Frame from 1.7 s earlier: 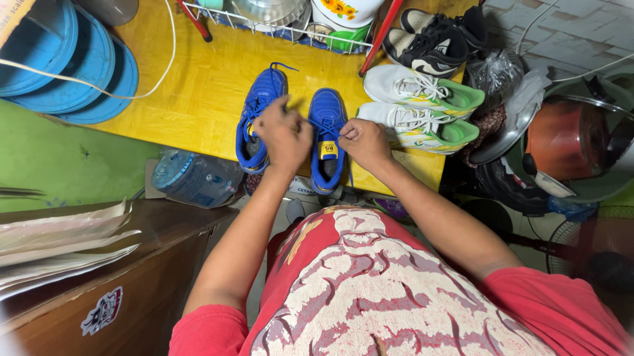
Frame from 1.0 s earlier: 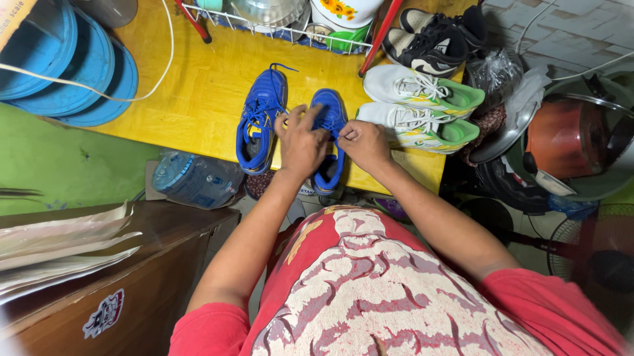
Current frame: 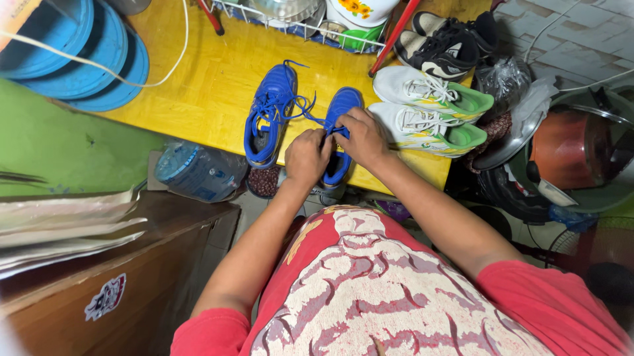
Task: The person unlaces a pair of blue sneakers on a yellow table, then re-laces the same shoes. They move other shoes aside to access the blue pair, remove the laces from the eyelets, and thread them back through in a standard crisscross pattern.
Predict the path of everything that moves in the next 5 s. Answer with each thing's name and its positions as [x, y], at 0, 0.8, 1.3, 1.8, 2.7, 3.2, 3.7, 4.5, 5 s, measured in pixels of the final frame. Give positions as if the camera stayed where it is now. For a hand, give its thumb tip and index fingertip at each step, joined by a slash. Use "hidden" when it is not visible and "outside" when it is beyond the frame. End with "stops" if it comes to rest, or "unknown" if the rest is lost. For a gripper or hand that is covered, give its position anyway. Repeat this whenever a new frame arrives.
blue shoelace: [319, 120] [330, 125] [323, 125] [337, 129] [336, 131] [324, 127] [318, 125] [321, 126] [342, 132]
right hand: [338, 136]/[340, 126] [349, 134]/[350, 125] [334, 138]/[336, 133] [359, 134]/[364, 131] [358, 135]/[362, 132] [336, 138]/[337, 130] [333, 136]/[335, 134] [334, 138]/[337, 134] [377, 139]/[387, 140]

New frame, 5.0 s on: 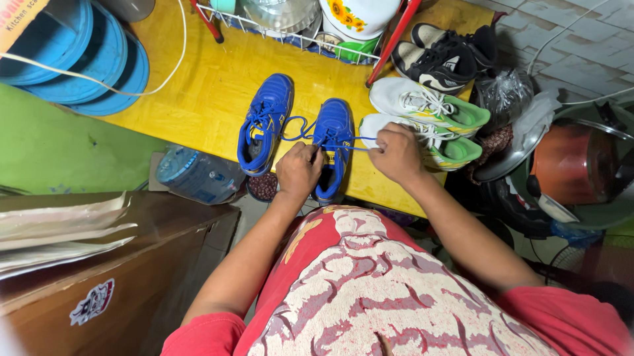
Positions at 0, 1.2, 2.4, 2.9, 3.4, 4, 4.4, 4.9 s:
blue shoelace: [339, 141] [329, 135] [336, 131] [336, 130] [331, 132] [338, 133] [340, 133] [328, 130]
left hand: [320, 150]/[316, 150] [312, 145]/[306, 148] [323, 133]/[322, 128] [334, 147]/[337, 138] [319, 134]/[316, 127] [337, 147]/[341, 140] [334, 145]/[333, 140] [304, 126]/[298, 114]
right hand: [374, 149]/[384, 150] [351, 144]/[352, 136] [349, 142]/[350, 138] stops

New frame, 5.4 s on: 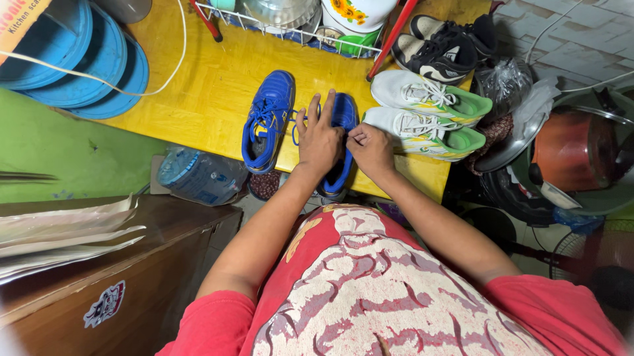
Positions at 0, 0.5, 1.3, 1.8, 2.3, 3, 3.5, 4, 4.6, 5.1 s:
blue shoelace: [341, 130] [324, 126] [322, 128] [332, 132] [329, 131] [338, 135] [334, 134] [328, 133] [333, 134] [336, 134]
left hand: [340, 138]/[338, 140] [297, 134]/[290, 125] [328, 140]/[320, 139] [326, 141]/[321, 143] stops
right hand: [349, 139]/[352, 136] [349, 139]/[351, 137] [332, 138]/[333, 129] [353, 131]/[359, 133] [341, 137]/[343, 129] [362, 133]/[364, 132] [346, 138]/[349, 130] [339, 140]/[343, 137] [349, 140]/[352, 138] [353, 143]/[356, 131]

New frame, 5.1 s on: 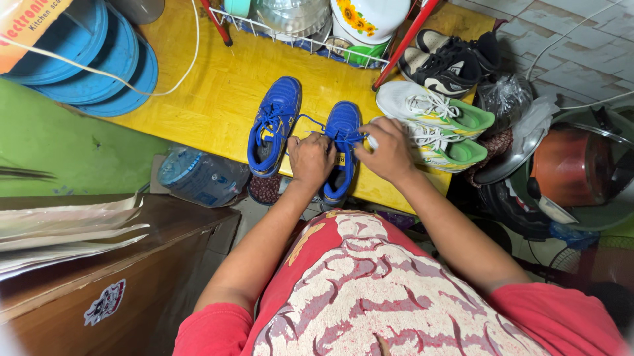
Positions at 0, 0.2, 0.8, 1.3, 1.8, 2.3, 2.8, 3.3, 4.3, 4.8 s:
right hand: [359, 146]/[363, 135] [339, 144]/[341, 137] [370, 139]/[380, 141] [357, 156]/[369, 158] [351, 143]/[356, 135] [336, 138]/[338, 134] [341, 135]/[346, 133] [346, 138]/[346, 134] [334, 142]/[338, 137] [359, 132]/[352, 130]

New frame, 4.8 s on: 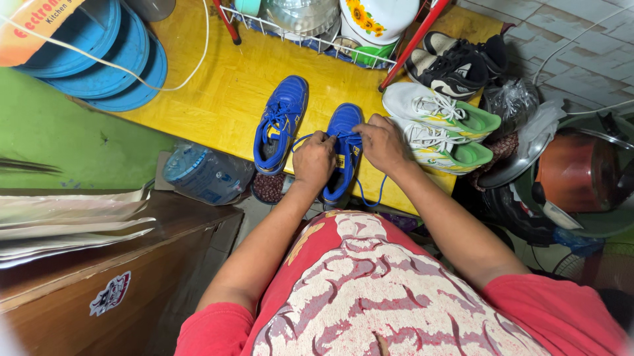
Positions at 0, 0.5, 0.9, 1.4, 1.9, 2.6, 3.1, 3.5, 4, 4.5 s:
blue shoelace: [347, 138] [340, 141] [346, 141] [347, 141] [347, 142] [368, 157] [360, 186] [369, 158] [368, 186] [365, 187]
right hand: [363, 134]/[356, 131] [341, 142]/[343, 139] [358, 141]/[364, 140] [347, 146]/[350, 135] [357, 141]/[359, 143] [398, 162]/[404, 155] [340, 142]/[343, 141] [379, 158]/[380, 160] [347, 153]/[364, 154] [351, 154]/[358, 143]

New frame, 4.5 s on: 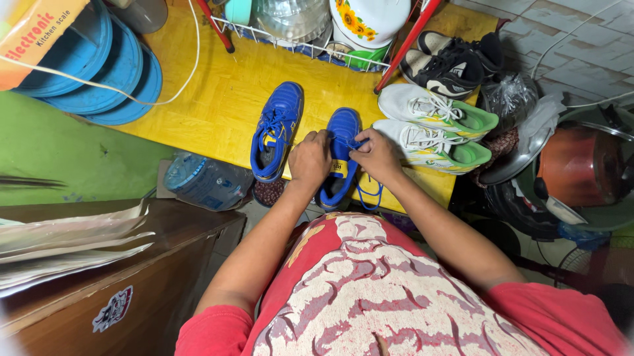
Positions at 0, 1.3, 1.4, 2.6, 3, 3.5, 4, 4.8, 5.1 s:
blue sneaker: [341, 157] [341, 156] [340, 155] [336, 157] [334, 156] [345, 152] [344, 151] [350, 151] [354, 150]
blue shoelace: [367, 186] [367, 180] [367, 179] [320, 166] [320, 165] [352, 143] [350, 139] [359, 143] [354, 133]
left hand: [327, 143]/[326, 137] [335, 148]/[340, 136] [336, 149]/[340, 137] [304, 185]/[308, 177] [283, 185]/[288, 182] [345, 142]/[348, 137] [341, 133]/[340, 130] [351, 136]/[352, 135] [343, 122]/[341, 119]
right hand: [351, 154]/[358, 142] [344, 143]/[351, 145] [346, 136]/[356, 144] [337, 153]/[355, 151] [345, 155]/[354, 155] [354, 148]/[360, 148] [355, 146]/[361, 143] [359, 144]/[365, 142] [366, 141]/[370, 142]

